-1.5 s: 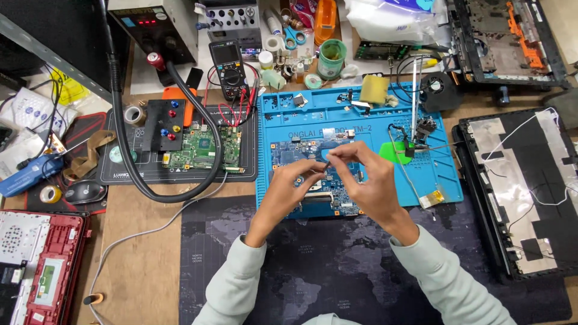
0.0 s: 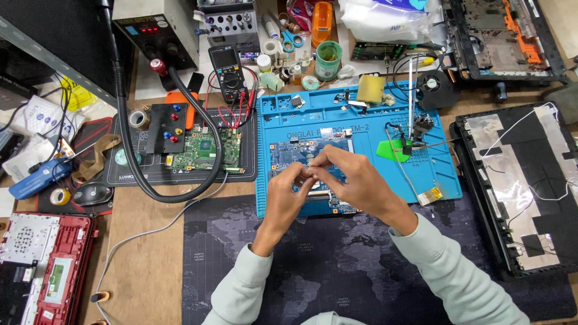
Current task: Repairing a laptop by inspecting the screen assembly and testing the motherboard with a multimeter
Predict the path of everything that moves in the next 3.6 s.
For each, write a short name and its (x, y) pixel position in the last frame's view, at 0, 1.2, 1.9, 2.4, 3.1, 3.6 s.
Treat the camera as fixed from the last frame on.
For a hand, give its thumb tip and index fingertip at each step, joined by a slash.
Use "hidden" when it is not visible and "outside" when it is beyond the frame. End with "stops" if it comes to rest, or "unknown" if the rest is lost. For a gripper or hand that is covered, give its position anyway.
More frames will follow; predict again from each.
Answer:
left hand: (317, 178)/(312, 179) (315, 172)/(317, 172) (314, 188)/(309, 190) (314, 186)/(310, 193) (310, 186)/(305, 191) (305, 183)/(302, 191)
right hand: (313, 170)/(314, 169) (309, 153)/(312, 154) (312, 157)/(314, 157) (314, 157)/(319, 159) (310, 161)/(313, 163) (308, 164)/(317, 167)

